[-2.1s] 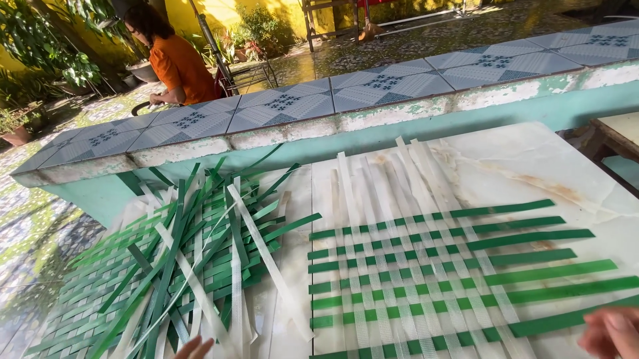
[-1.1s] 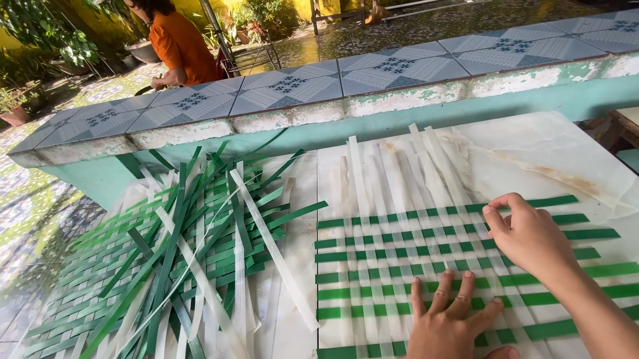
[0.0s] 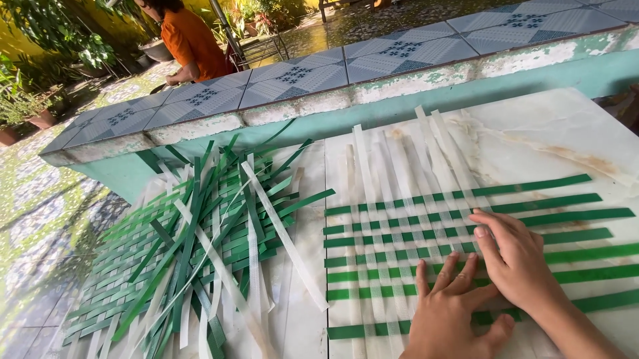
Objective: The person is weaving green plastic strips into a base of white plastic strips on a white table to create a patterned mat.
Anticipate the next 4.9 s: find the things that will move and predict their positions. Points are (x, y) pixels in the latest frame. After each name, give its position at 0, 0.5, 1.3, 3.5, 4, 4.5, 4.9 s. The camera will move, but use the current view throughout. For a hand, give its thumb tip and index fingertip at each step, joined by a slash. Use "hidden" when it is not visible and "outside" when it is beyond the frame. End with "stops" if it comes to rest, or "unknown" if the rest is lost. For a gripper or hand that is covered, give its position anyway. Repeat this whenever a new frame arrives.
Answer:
long green plastic strip: hidden hidden hidden hidden hidden (552, 212) (555, 235)
left hand: (506, 316)/(508, 296) (358, 315)/(369, 309) outside unknown
right hand: (480, 231)/(469, 218) (467, 245)/(470, 228) (467, 236)/(471, 226) (472, 234)/(474, 229) (480, 236)/(475, 230) (512, 263)/(476, 267) (545, 231)/(522, 252)

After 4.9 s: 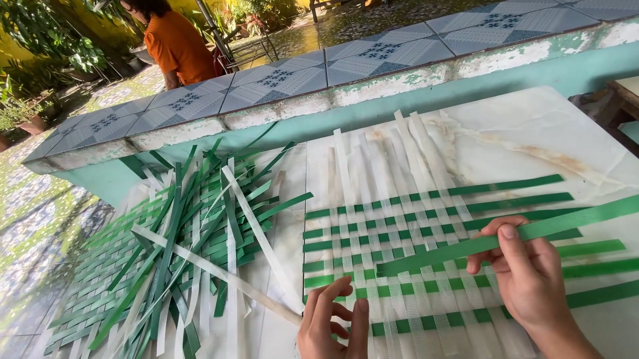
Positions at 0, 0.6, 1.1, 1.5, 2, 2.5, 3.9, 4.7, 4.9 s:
long green plastic strip: (514, 235) (499, 245) (499, 249) (496, 251) (496, 253) (495, 249) (496, 249) (490, 264) (480, 283)
left hand: (364, 299)/(353, 281) (350, 293)/(368, 306) (320, 295)/(362, 303) (355, 302)/(379, 312) (358, 300)/(371, 302) (362, 299)/(376, 309) (326, 293)/(362, 300) (336, 288)/(339, 316) (322, 282)/(328, 304)
right hand: (505, 231)/(484, 252) (488, 244)/(469, 268) (485, 249)/(461, 254) (487, 250)/(461, 254) (488, 253)/(464, 260) (486, 248)/(466, 265) (476, 248)/(461, 273) (460, 271)/(436, 267) (447, 290)/(423, 277)

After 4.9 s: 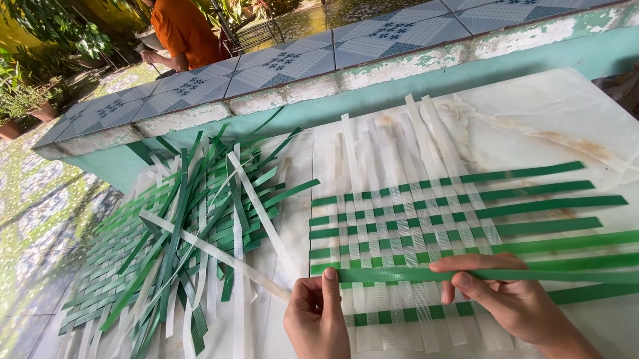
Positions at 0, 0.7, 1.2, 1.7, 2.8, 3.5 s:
long green plastic strip: (494, 274) (483, 275) (483, 282) (483, 279) (495, 262) (485, 262)
left hand: (329, 271)/(335, 293) (325, 271)/(333, 302) (323, 277)/(324, 310) (324, 273)/(333, 304) (317, 283)/(328, 293) (301, 284)/(321, 295)
right hand: (459, 281)/(434, 267) (457, 278)/(433, 266) (453, 285)/(431, 273) (457, 283)/(434, 268) (469, 258)/(448, 263) (476, 254)/(443, 260)

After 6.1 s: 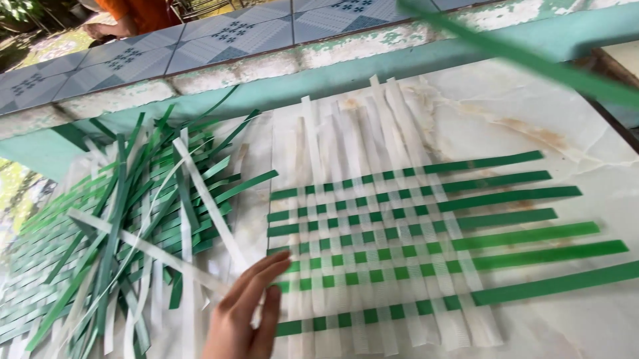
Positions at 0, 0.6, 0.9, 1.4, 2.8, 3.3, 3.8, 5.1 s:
long green plastic strip: hidden (482, 288) (485, 292) (496, 289) (371, 254) hidden hidden (436, 147)
green and white woven mat: (379, 235) (394, 240) (402, 235) (403, 235) (358, 234) (400, 236) (425, 231) (425, 231)
left hand: (279, 288)/(293, 263) (369, 337)/(380, 295) (371, 329)/(384, 289) (374, 317)/(385, 296) unknown

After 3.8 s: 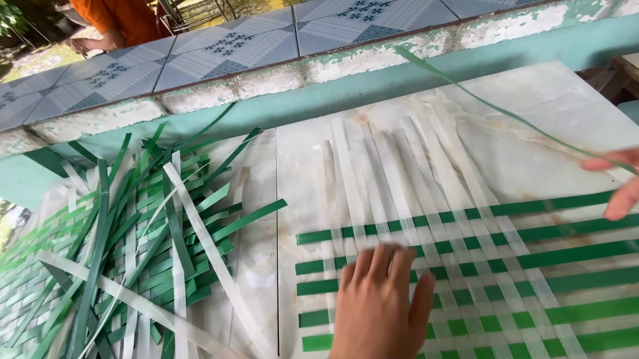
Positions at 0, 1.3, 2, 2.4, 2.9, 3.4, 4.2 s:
long green plastic strip: hidden (448, 193) (455, 193) (455, 193) (452, 193) (472, 166) outside
left hand: (430, 282)/(413, 268) (424, 249)/(390, 231) (425, 248)/(390, 233) (426, 248)/(390, 236) (425, 247)/(389, 234) (423, 248)/(389, 234) (435, 270)/(395, 237)

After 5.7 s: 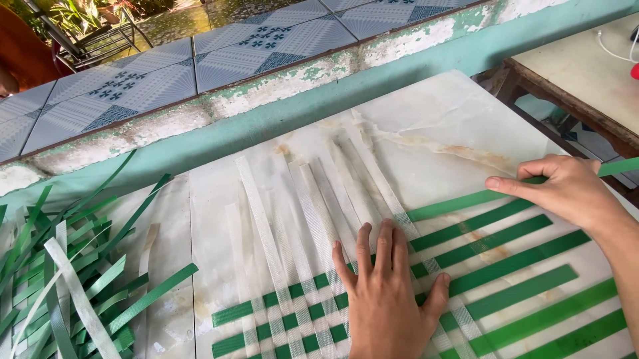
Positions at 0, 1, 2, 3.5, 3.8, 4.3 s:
long green plastic strip: (554, 177) (542, 181) (583, 163) (600, 167) stops
left hand: (446, 272)/(399, 232) (447, 272)/(402, 233) (410, 267)/(397, 229) (387, 180)/(370, 194) (378, 185)/(369, 196) (372, 203)/(371, 198)
right hand: (485, 179)/(530, 199) (477, 192)/(511, 201) (412, 241)/(400, 224) (418, 240)/(411, 237) stops

